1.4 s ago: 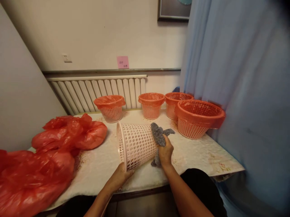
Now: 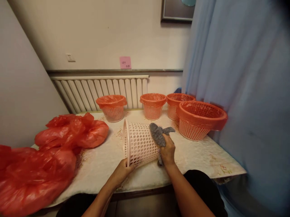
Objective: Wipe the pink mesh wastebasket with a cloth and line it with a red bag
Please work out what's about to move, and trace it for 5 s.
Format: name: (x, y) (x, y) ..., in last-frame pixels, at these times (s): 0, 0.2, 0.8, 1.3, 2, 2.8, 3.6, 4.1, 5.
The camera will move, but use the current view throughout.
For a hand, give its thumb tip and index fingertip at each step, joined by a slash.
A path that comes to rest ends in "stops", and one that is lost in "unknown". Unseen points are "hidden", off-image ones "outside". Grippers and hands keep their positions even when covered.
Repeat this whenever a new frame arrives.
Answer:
gray cleaning cloth: (159, 136) (167, 135) (152, 139) (150, 139) (164, 136) (166, 136) (166, 137) (140, 147) (141, 147)
left hand: (139, 165)/(141, 159) (139, 168)/(143, 160) (142, 163)/(145, 156) (143, 163)/(147, 155) (141, 170)/(146, 161) (141, 172)/(146, 163) (142, 165)/(144, 156) (145, 164)/(146, 157) (144, 168)/(146, 156)
right hand: (163, 142)/(161, 134) (168, 139)/(169, 132) (157, 145)/(155, 137) (153, 146)/(152, 140) (164, 141)/(166, 134) (168, 141)/(169, 134) (166, 139)/(168, 134) (144, 153)/(141, 146) (146, 152)/(143, 145)

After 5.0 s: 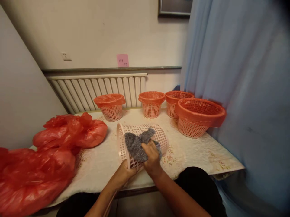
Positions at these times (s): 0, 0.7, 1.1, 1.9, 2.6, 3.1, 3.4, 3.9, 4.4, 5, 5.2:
gray cleaning cloth: (139, 146) (148, 139) (137, 147) (149, 137) (162, 135) (139, 148) (165, 135) (137, 148) (160, 135) (157, 135) (162, 134)
left hand: (142, 166)/(144, 155) (140, 168)/(143, 157) (140, 166)/(141, 158) (139, 167)/(142, 159) (135, 171)/(140, 160) (140, 165)/(142, 159) (136, 170)/(139, 161) (141, 162)/(142, 158) (140, 168)/(142, 158) (141, 166)/(143, 156) (139, 165)/(142, 157)
right hand: (144, 151)/(141, 144) (151, 146)/(148, 139) (140, 155)/(135, 149) (153, 146)/(151, 138) (164, 139)/(165, 133) (144, 153)/(140, 147) (165, 138)/(167, 132) (141, 155)/(138, 149) (161, 140)/(162, 134) (161, 140)/(160, 134) (164, 139)/(165, 132)

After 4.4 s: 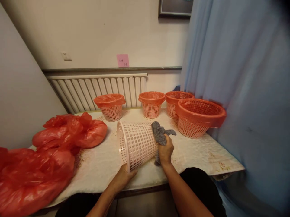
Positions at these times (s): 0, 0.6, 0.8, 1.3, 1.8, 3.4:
pink mesh wastebasket: (139, 144) (141, 144) (140, 143) (140, 142) (131, 145) (129, 143)
gray cleaning cloth: (160, 136) (157, 135) (162, 134) (142, 143) (143, 146) hidden
left hand: (140, 169)/(142, 158) (141, 166)/(143, 156) (140, 165)/(142, 157) (138, 162)/(139, 159) (116, 149)/(116, 150) (107, 151)/(109, 156)
right hand: (161, 140)/(162, 134) (161, 140)/(160, 134) (164, 139)/(165, 133) (148, 149)/(145, 143) (147, 151)/(144, 146) unknown

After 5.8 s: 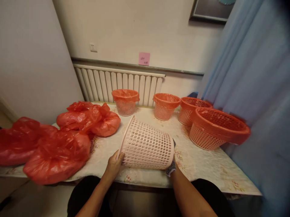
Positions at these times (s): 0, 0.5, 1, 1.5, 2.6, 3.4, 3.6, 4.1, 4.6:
pink mesh wastebasket: (146, 145) (146, 146) (145, 146) (151, 144) (156, 144) (149, 144) (149, 144) (151, 142) (148, 143)
gray cleaning cloth: hidden hidden (175, 176) (140, 148) (147, 150) (167, 146) (162, 145) (148, 149) (161, 145)
left hand: (124, 153)/(124, 158) (124, 152)/(125, 155) (125, 152)/(124, 157) (133, 147)/(135, 151) (143, 147)/(146, 149) (140, 159)/(143, 158) (142, 158)/(144, 157) (141, 156)/(143, 155) (143, 162)/(145, 160)

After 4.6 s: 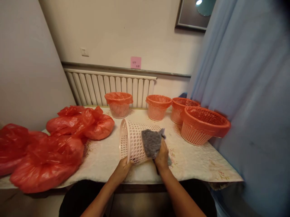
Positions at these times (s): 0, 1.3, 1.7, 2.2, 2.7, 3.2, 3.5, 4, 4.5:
pink mesh wastebasket: (140, 142) (142, 149) (149, 146) (149, 153) (148, 149) (147, 149) (144, 148) (139, 148) (140, 149)
gray cleaning cloth: (153, 143) (160, 148) (176, 144) (163, 137) (161, 137) (165, 139) (166, 140) (149, 136) (163, 156)
left hand: (135, 159)/(138, 158) (136, 153)/(133, 141) (132, 137)/(134, 137) (138, 145)/(141, 143) (134, 148)/(137, 143) (129, 153)/(132, 146) (123, 153)/(119, 147) (123, 146)/(125, 147) (120, 148)/(122, 149)
right hand: (156, 147)/(157, 137) (161, 152)/(162, 140) (174, 147)/(177, 136) (149, 142)/(141, 134) (163, 135)/(161, 130) unknown

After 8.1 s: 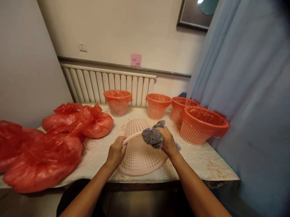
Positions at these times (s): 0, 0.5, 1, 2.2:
pink mesh wastebasket: (141, 148) (142, 148) (143, 148) (145, 144)
gray cleaning cloth: (154, 136) (165, 160) (160, 164) (145, 155)
left hand: (124, 143)/(128, 141) (121, 147)/(125, 144) (127, 156)/(124, 149) (132, 163)/(132, 161)
right hand: (157, 135)/(154, 131) (162, 159)/(162, 154) (160, 158)/(159, 154) (145, 156)/(146, 143)

